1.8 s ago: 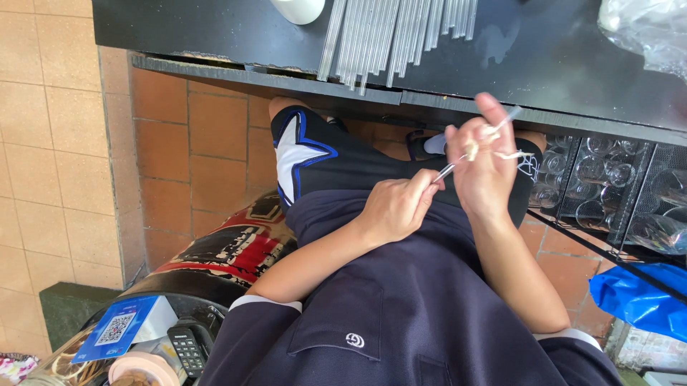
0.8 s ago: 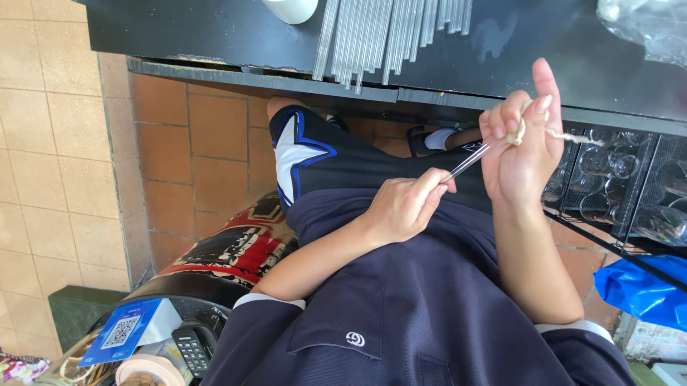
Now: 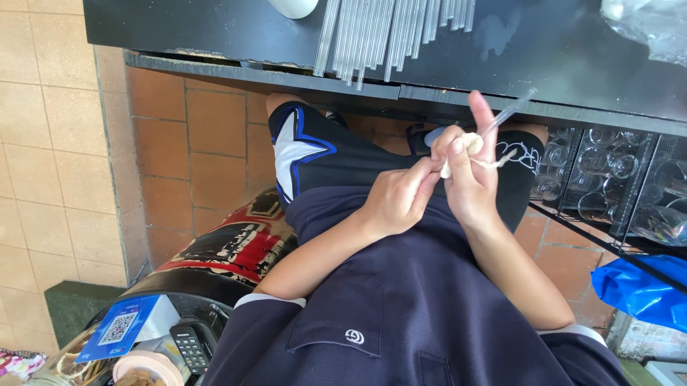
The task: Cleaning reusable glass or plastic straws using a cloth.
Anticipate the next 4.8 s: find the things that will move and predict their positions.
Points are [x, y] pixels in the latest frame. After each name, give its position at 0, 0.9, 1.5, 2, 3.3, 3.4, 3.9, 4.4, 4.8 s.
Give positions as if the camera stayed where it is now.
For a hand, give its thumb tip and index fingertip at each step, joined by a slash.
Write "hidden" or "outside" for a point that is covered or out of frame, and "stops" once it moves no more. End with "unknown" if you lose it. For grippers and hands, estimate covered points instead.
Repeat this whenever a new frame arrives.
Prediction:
clear straw: [483, 132] [492, 131] [487, 136] [481, 156] [397, 173] [397, 171] [405, 170] [407, 166] [397, 160]
small white frayed cloth: [464, 148] [468, 150] [485, 154] [529, 126] [405, 191] [408, 188] [415, 184] stops
left hand: [437, 176]/[439, 168] [436, 173]/[443, 166] [444, 175]/[441, 180] [443, 180]/[440, 186] [388, 156]/[394, 142] [385, 150]/[386, 137] [397, 152]/[395, 139] [402, 157]/[400, 145] [385, 140]/[382, 129]
right hand: [456, 140]/[478, 97] [453, 150]/[451, 131] [525, 116]/[487, 128] [585, 113]/[529, 88] [386, 195]/[373, 181] [385, 190]/[376, 172] [404, 186]/[386, 167] [403, 179]/[386, 166] [400, 179]/[386, 158]

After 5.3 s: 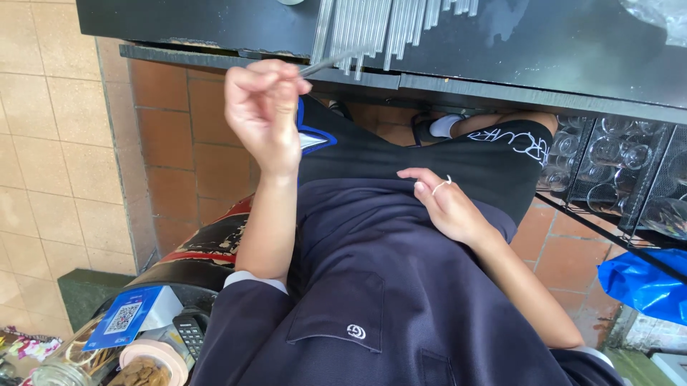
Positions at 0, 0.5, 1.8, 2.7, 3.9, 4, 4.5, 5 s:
clear straw: [327, 62] [347, 21] [342, 7] outside stops
small white frayed cloth: [438, 187] [440, 183] [424, 185] [431, 180] [451, 157] [456, 161] [441, 154] [471, 110]
clear straw: hidden hidden hidden hidden hidden outside [416, 90] [457, 92]
left hand: [285, 82]/[273, 81] [362, 63]/[358, 65] [348, 59]/[352, 52] [353, 63]/[349, 42] outside [144, 34]/[130, 0] [338, 112]/[343, 118] [421, 153]/[431, 138]
right hand: [414, 185]/[402, 173] [413, 180]/[400, 168] [405, 188]/[395, 176] [414, 182]/[405, 164] [444, 153]/[447, 152] [438, 156]/[441, 155] [456, 139]/[451, 145] [490, 120]/[488, 122]

